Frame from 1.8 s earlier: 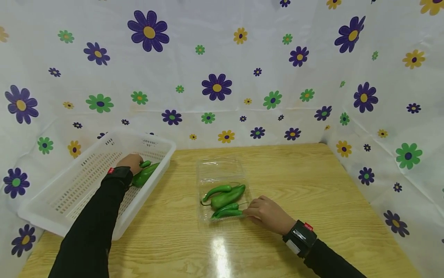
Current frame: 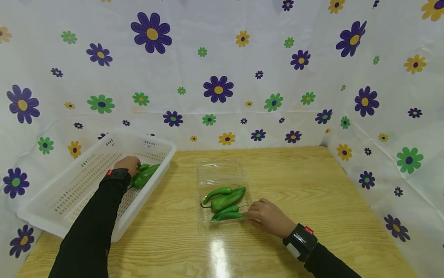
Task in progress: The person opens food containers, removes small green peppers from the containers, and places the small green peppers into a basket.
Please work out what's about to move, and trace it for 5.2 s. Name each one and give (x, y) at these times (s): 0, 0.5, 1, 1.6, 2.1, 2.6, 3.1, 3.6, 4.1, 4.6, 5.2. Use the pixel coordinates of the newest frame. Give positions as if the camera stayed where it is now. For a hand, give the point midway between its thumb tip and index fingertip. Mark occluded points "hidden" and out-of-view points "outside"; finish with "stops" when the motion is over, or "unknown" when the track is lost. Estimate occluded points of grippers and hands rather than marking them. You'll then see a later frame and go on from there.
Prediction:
left hand: (139, 168) (137, 166) (139, 159) (167, 149) (203, 168) (219, 197) (223, 209) (224, 211) stops

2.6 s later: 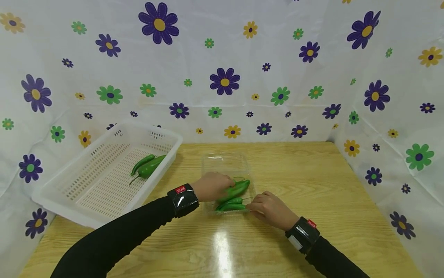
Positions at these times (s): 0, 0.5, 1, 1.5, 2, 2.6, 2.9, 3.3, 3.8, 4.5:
small slim green pepper: (232, 207) (232, 207) (232, 207) (235, 206) (235, 207) (235, 205) (235, 204) (235, 204) (233, 201) (208, 166)
left hand: (224, 190) (227, 201) (228, 203) (229, 203) (231, 204) (230, 202) (230, 200) (229, 200) (227, 193) (205, 165)

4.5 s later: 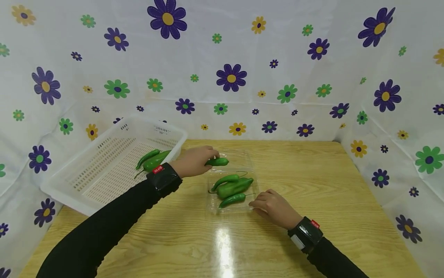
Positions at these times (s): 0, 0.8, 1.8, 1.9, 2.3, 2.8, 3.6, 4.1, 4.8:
small slim green pepper: (213, 162) (159, 135) (141, 144) (140, 146) (138, 150) (140, 152) (141, 155) (142, 155) (139, 157)
left hand: (209, 162) (160, 137) (140, 144) (139, 145) (137, 149) (139, 153) (138, 155) (139, 156) (142, 146)

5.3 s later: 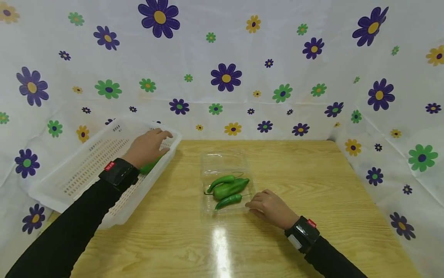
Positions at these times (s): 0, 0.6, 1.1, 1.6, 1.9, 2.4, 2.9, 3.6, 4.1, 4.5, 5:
small green pepper with thin stem: (228, 201) (228, 201) (228, 201) (228, 201) (232, 201) (232, 203) (234, 205) (234, 201) (232, 192) (223, 177) (189, 142)
left hand: (167, 144) (214, 178) (227, 194) (228, 197) (228, 197) (228, 199) (230, 201) (230, 198) (228, 190) (221, 175) (190, 143)

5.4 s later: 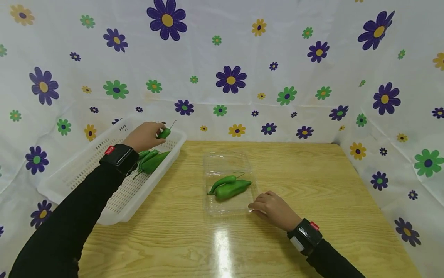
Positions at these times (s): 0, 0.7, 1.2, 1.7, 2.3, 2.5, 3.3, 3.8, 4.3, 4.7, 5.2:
small green pepper with thin stem: (160, 136) (132, 147) (124, 157) (124, 163) (126, 166) (126, 166) (126, 169) stops
left hand: (163, 137) (136, 147) (128, 154) (125, 162) (126, 165) (126, 165) (126, 163) (127, 162) (135, 152) (157, 149) (195, 158)

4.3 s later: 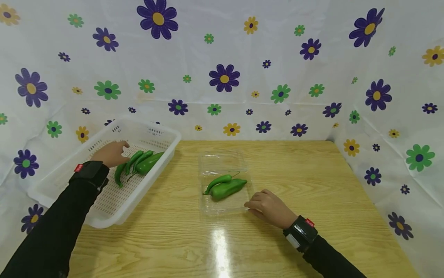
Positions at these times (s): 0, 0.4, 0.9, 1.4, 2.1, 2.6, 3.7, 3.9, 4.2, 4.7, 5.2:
curved green pepper with long stem: (217, 181) (217, 181) (217, 181) (217, 181) (220, 179) (221, 182) (224, 187) (224, 186) (224, 185) (224, 181) (221, 171)
left hand: (129, 153) (151, 149) (189, 157) (210, 177) (216, 178) (218, 179) (221, 183) (221, 183) (221, 183) (221, 179) (218, 170)

